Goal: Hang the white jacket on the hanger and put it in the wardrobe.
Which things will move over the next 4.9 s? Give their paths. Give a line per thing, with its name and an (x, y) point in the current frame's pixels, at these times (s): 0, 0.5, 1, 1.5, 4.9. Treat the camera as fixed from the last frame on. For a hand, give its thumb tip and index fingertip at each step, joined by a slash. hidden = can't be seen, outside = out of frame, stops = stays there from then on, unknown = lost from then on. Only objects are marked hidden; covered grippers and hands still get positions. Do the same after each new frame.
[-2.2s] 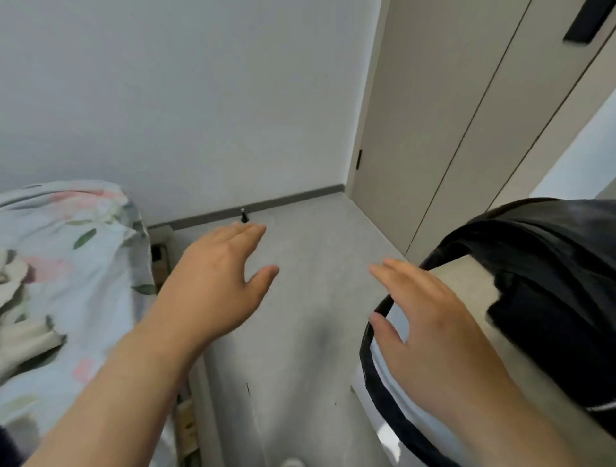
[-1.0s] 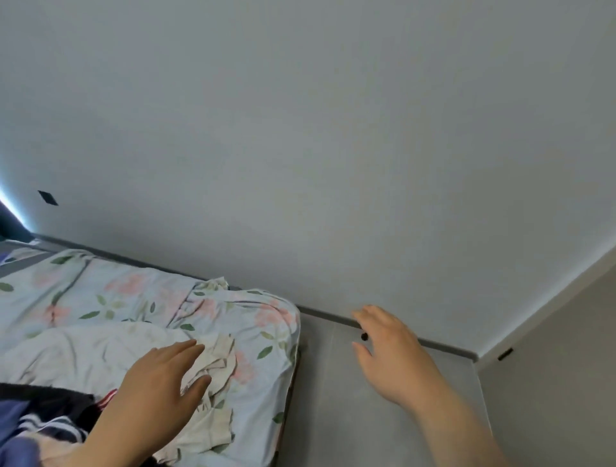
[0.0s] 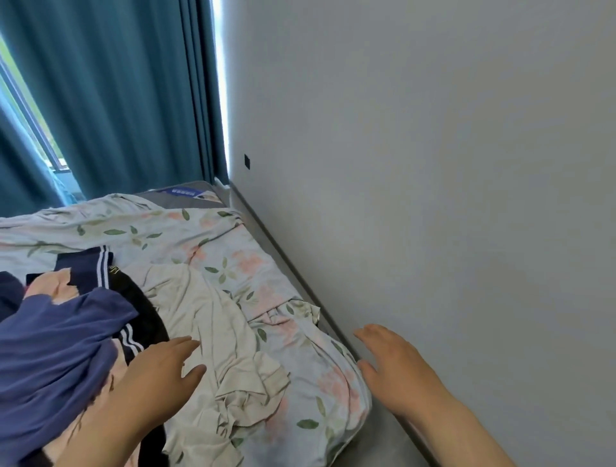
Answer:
white jacket with red sleeve stripes: (212, 351) (212, 351) (212, 351) (207, 345) outside
left hand: (207, 357)/(201, 330) (189, 369)/(180, 355) (190, 375)/(181, 375) (208, 362)/(199, 363) outside
right hand: (359, 358)/(352, 327) (292, 338)/(285, 319) (242, 349)/(241, 342) (217, 348)/(220, 342) outside

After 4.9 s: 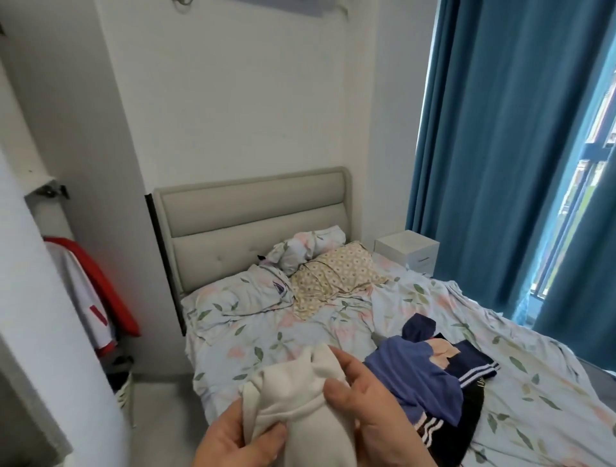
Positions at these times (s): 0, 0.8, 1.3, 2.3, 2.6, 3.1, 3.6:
white jacket with red sleeve stripes: (298, 409) (76, 373) (59, 331) (88, 251) (83, 234) (84, 224) (71, 238)
left hand: (287, 434)/(282, 400) (86, 367)/(62, 380) (65, 333)/(61, 319) (83, 253)/(77, 255) (77, 234)/(70, 247) (77, 227)/(76, 231) (53, 249)/(57, 251)
right hand: (320, 392)/(308, 356) (105, 386)/(79, 371) (81, 336)/(53, 320) (88, 238)/(93, 244) (85, 221)/(87, 226) (89, 228)/(86, 231) (66, 239)/(62, 234)

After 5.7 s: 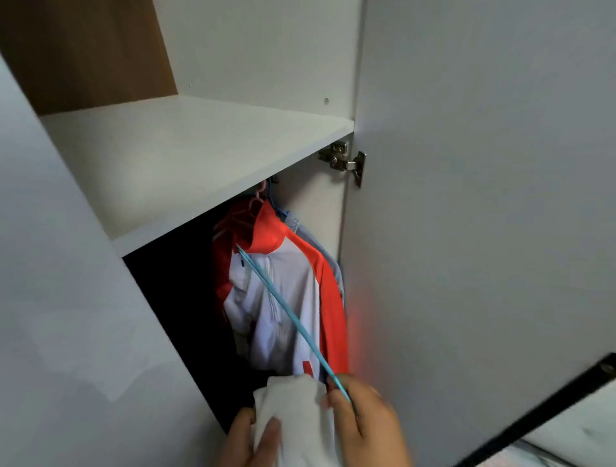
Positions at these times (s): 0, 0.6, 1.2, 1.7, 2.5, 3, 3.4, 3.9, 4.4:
white jacket with red sleeve stripes: (296, 422) outside hidden hidden hidden hidden hidden hidden hidden
light blue hanger: (294, 318) outside hidden hidden hidden hidden hidden hidden hidden
left hand: (277, 420)/(270, 421) outside outside unknown
right hand: (332, 396)/(320, 389) outside unknown

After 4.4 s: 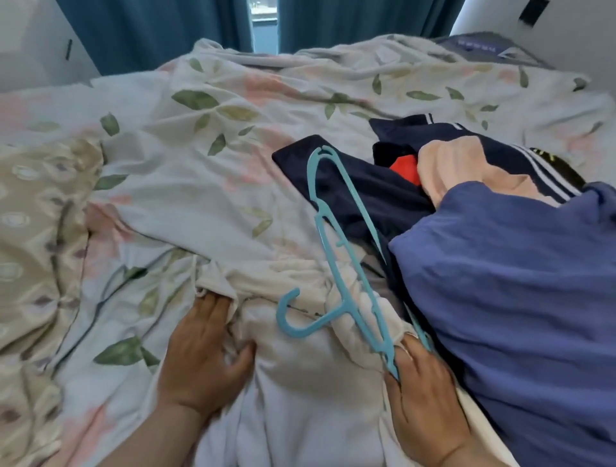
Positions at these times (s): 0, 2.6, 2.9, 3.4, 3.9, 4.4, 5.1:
white jacket with red sleeve stripes: (313, 385) (332, 415) (340, 454) outside outside outside outside
light blue hanger: (356, 279) (302, 407) (302, 408) (291, 376) (285, 387) stops
left hand: (251, 346)/(228, 293) (266, 437)/(259, 383) (259, 426)/(255, 380) (256, 415)/(261, 368) outside outside outside
right hand: (396, 360)/(398, 346) (422, 390)/(438, 366) (527, 424)/(526, 425) (372, 437)/(371, 415) outside outside outside

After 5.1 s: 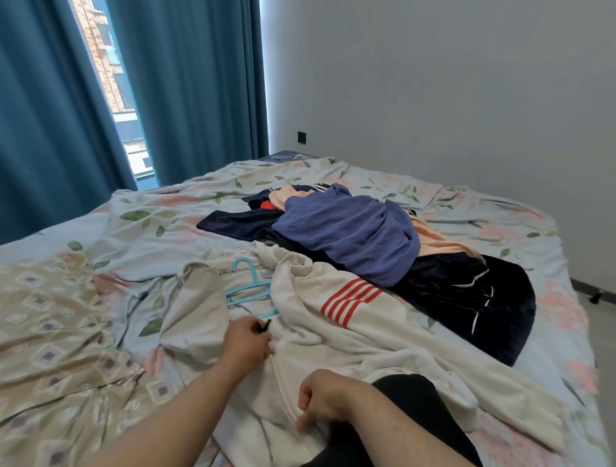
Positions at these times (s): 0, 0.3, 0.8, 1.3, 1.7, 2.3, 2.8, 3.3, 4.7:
white jacket with red sleeve stripes: (298, 347) (305, 343) (293, 331) (287, 331) (281, 334) (290, 325) (294, 302) (344, 348) (576, 25)
light blue hanger: (250, 291) (250, 291) (250, 291) (250, 291) (250, 291) (255, 285) (276, 301) (328, 306) outside
left hand: (264, 339)/(269, 336) (269, 333)/(270, 329) (253, 321)/(256, 316) (251, 330)/(252, 325) (246, 316)/(250, 311) (255, 299)/(253, 300) (284, 322)/(274, 327) (305, 340)/(310, 334) outside
right hand: (297, 429)/(304, 412) (270, 378)/(283, 380) (266, 383)/(280, 386) (263, 341)/(275, 346) (264, 375)/(278, 381) unknown

